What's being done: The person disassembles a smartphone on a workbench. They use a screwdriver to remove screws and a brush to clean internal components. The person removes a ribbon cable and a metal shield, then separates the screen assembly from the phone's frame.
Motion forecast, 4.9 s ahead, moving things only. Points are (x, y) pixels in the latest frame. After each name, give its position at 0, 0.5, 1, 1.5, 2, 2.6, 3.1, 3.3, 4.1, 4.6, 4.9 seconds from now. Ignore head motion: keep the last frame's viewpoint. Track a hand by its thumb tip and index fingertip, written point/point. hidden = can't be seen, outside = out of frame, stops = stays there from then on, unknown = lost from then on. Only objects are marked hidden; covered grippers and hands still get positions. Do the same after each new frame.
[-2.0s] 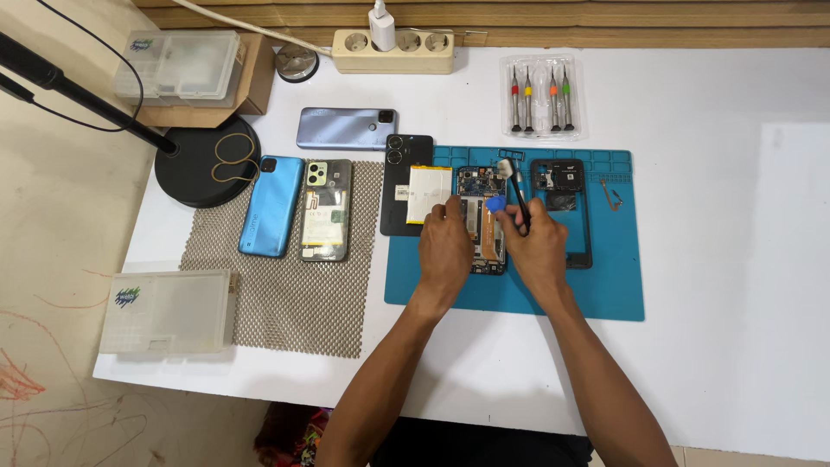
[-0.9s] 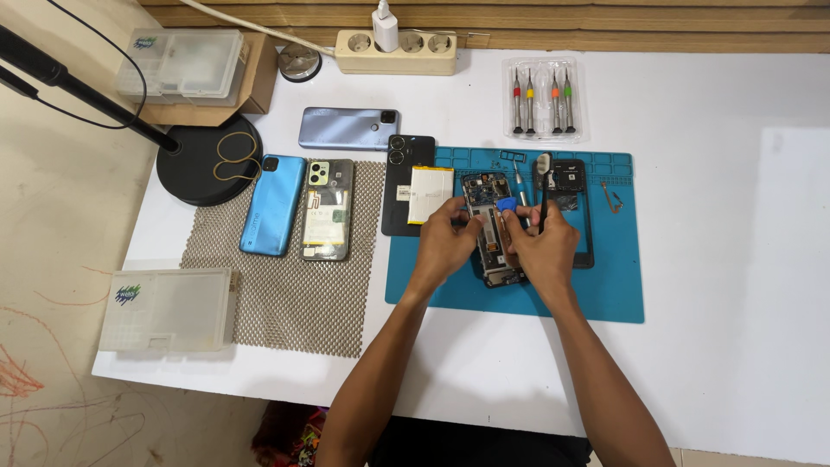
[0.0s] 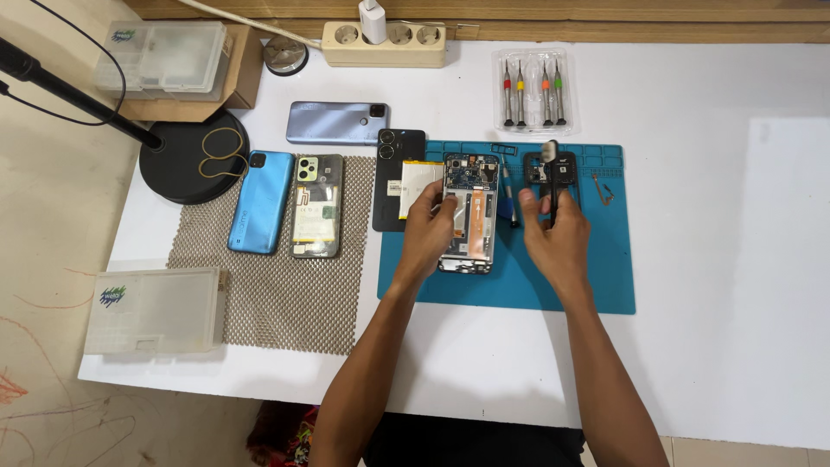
opened smartphone chassis: (468, 214) (475, 211) (475, 211) (480, 215) (480, 216) (484, 218) (488, 220) (491, 221) (492, 218) (483, 210) (476, 201)
black cleaning brush: (554, 185) (520, 195) (505, 209) (523, 196) (519, 213) (540, 202) (514, 213) (521, 206) (528, 202) stops
orange ribbon cable: (477, 223) (484, 221) (483, 224) (487, 226) (484, 229) (487, 232) (489, 238) (492, 240) (495, 235) (492, 223) (487, 214)
left hand: (452, 199)/(457, 183) (458, 191)/(466, 175) (460, 191)/(463, 171) (466, 194)/(469, 176) (465, 195)/(468, 176) (469, 198)/(474, 179) (473, 200)/(479, 180) (478, 200)/(484, 180) (476, 201)/(483, 182) (463, 191)/(477, 176) (454, 184)/(460, 164)
right hand: (526, 195)/(541, 219) (518, 204)/(525, 206) (505, 216)/(513, 214) (522, 204)/(530, 202) (520, 219)/(528, 217) (529, 207)/(541, 203) (498, 217)/(503, 200) (504, 212)/(506, 202) (505, 211)/(505, 201) (502, 213)/(512, 195) (530, 207)/(526, 190)

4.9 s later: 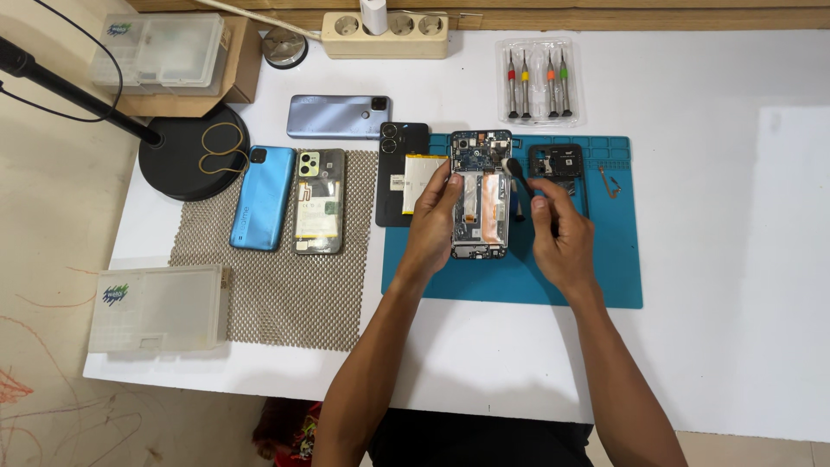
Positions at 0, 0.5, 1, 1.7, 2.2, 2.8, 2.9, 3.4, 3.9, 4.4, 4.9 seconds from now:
opened smartphone chassis: (480, 195) (459, 179) (469, 183) (457, 180) (468, 188) (461, 183) (460, 181) (455, 180) (457, 175) (469, 184) (471, 188)
black cleaning brush: (530, 195) (496, 233) (518, 201) (512, 215) (513, 210) (543, 187) (516, 199) (498, 230) (502, 266) stops
orange ribbon cable: (490, 208) (471, 189) (481, 196) (467, 191) (477, 201) (473, 194) (470, 194) (467, 192) (472, 185) (482, 190) (484, 188)
left hand: (457, 178)/(463, 158) (433, 169)/(436, 143) (444, 172)/(450, 148) (435, 169)/(440, 144) (447, 174)/(452, 152) (429, 172)/(441, 149) (428, 172)/(439, 149) (425, 177)/(435, 146) (427, 177)/(430, 149) (432, 179)/(462, 162) (469, 184)/(467, 165)
right hand: (535, 201)/(531, 184) (500, 245)/(490, 229) (520, 213)/(519, 191) (514, 224)/(511, 208) (514, 218)/(513, 200) (538, 206)/(547, 186) (511, 218)/(520, 197) (491, 233)/(494, 206) (492, 213)/(502, 193) (494, 206)/(506, 191) (503, 201)/(509, 196)

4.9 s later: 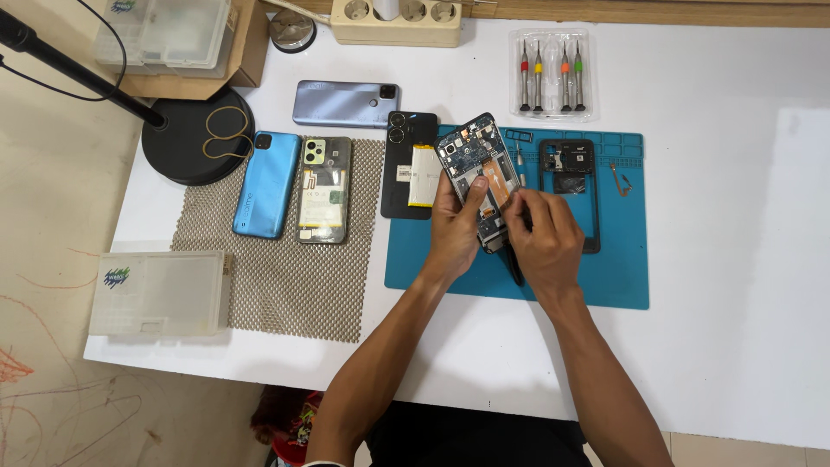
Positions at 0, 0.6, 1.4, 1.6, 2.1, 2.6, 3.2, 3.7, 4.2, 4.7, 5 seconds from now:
orange ribbon cable: (498, 184) (499, 184) (501, 186) (502, 189) (500, 192) (503, 195) (502, 196) stops
left hand: (482, 179)/(481, 160) (483, 179)/(482, 159) (487, 182)/(487, 163) (488, 184)/(490, 164) (486, 184)/(488, 165) (490, 186)/(490, 168) (490, 187)/(491, 171) stops
right hand: (516, 197)/(523, 193) (523, 195)/(531, 191) (520, 181)/(525, 179) (518, 183)/(523, 177) (512, 185)/(520, 166) (517, 184)/(520, 171) (515, 184)/(515, 178) (514, 184)/(517, 180) (504, 186)/(516, 168) (508, 185)/(514, 175) (510, 187)/(513, 178)

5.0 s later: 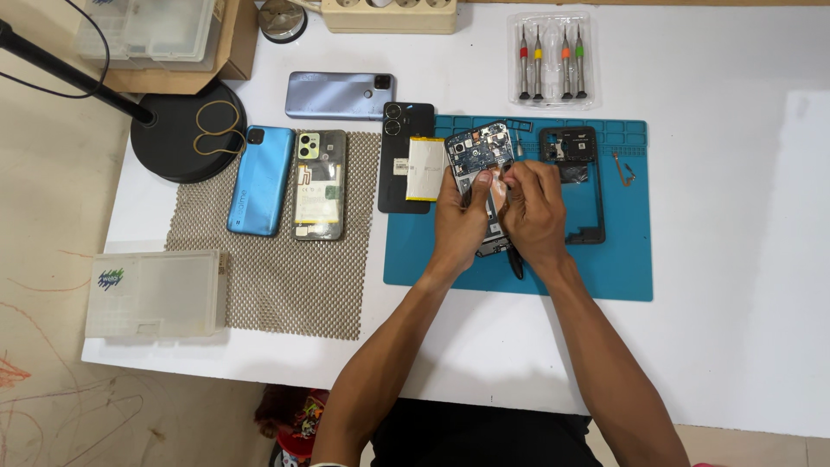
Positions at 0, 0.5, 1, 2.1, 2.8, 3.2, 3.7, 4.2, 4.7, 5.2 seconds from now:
opened smartphone chassis: (484, 189) (480, 188) (482, 190) (465, 178) (458, 178) (455, 174) (455, 177) (458, 177) (458, 173) (461, 169)
orange ribbon cable: (498, 193) (493, 192) (487, 183) (479, 181) (468, 178) (469, 177) (469, 179) (472, 178) (473, 176) (474, 172)
left hand: (486, 173)/(487, 168) (479, 170)/(481, 160) (478, 173)/(483, 159) (464, 179)/(463, 154) (469, 170)/(446, 154) (463, 166)/(440, 151) (465, 168)/(438, 152) (468, 168)/(445, 154) (469, 167)/(446, 151) (462, 168)/(449, 151)
right hand: (506, 177)/(509, 169) (501, 193)/(502, 177) (493, 203)/(487, 195) (500, 201)/(504, 189) (499, 197)/(499, 187) (483, 202)/(496, 177) (492, 194)/(496, 184) (495, 195)/(499, 192) (498, 198)/(495, 193) (479, 206)/(486, 198)

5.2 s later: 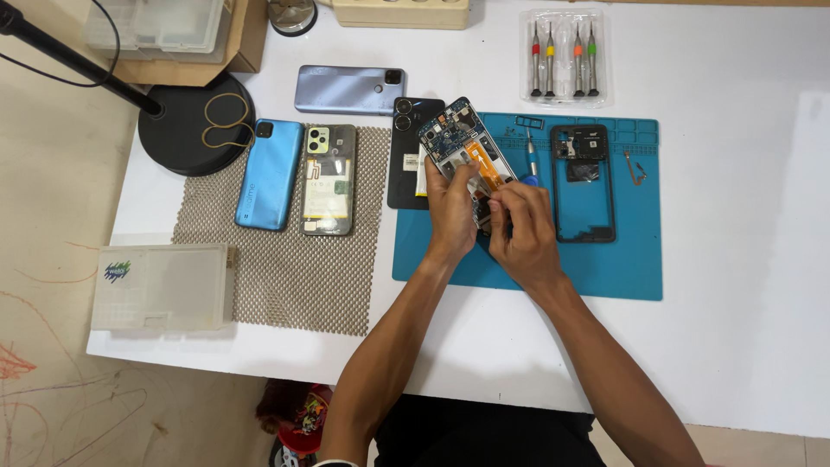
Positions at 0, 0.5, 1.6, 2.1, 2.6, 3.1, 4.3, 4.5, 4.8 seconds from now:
opened smartphone chassis: (471, 165) (481, 161) (479, 155) (499, 177) (512, 189) (492, 178) (479, 169) stops
orange ribbon cable: (485, 167) (495, 166) (494, 168) (513, 189) (520, 207) (507, 210) (530, 215) (523, 224) (522, 229)
left hand: (472, 164)/(459, 146) (468, 164)/(470, 146) (470, 157)/(470, 142) (498, 171)/(501, 153) (510, 180)/(510, 160) (488, 166)/(487, 145) (476, 159)/(473, 136) stops
right hand: (489, 202)/(496, 194) (481, 213)/(487, 204) (485, 226)/(483, 214) (524, 185)/(526, 165) (526, 178)/(530, 169) (521, 192)/(527, 188) (516, 212)/(513, 199) (513, 218)/(506, 187) (510, 237)/(495, 213)

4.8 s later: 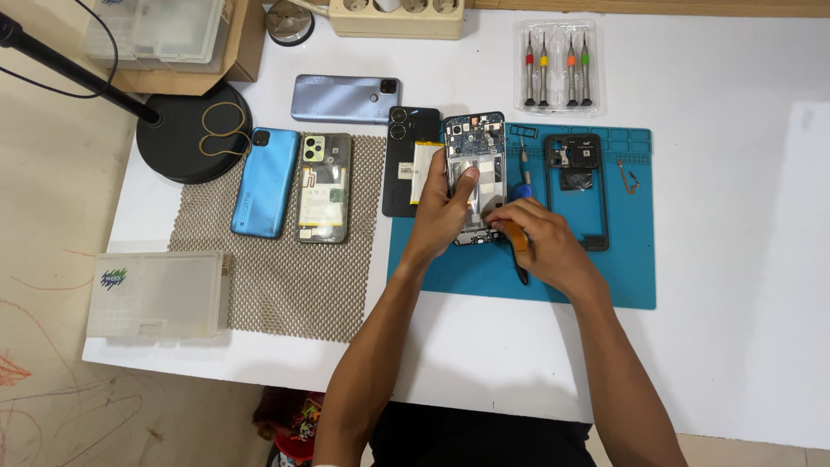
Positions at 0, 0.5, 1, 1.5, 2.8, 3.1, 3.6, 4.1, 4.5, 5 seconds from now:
opened smartphone chassis: (477, 179) (474, 179) (466, 175) (472, 178) (460, 180) (461, 195) (456, 206) (465, 215) stops
orange ribbon cable: (515, 235) (514, 237) (512, 243) (499, 247) (543, 197) (544, 201) (544, 176) (519, 171) (501, 188) (511, 207)
left hand: (474, 169)/(471, 145) (472, 169)/(469, 145) (463, 166)/(462, 144) (470, 168)/(467, 144) (462, 172)/(457, 153) (467, 191)/(449, 164) (461, 200)/(421, 171) (472, 210)/(428, 180) (504, 208)/(490, 179) (504, 205)/(508, 192)
right hand: (503, 244)/(487, 219) (501, 244)/(486, 222) (491, 244)/(487, 222) (497, 235)/(496, 227) (522, 203)/(512, 192) (531, 195)/(529, 194) (536, 195)/(531, 189) (529, 198)/(529, 189) (517, 207)/(519, 200) (520, 203)/(528, 182)

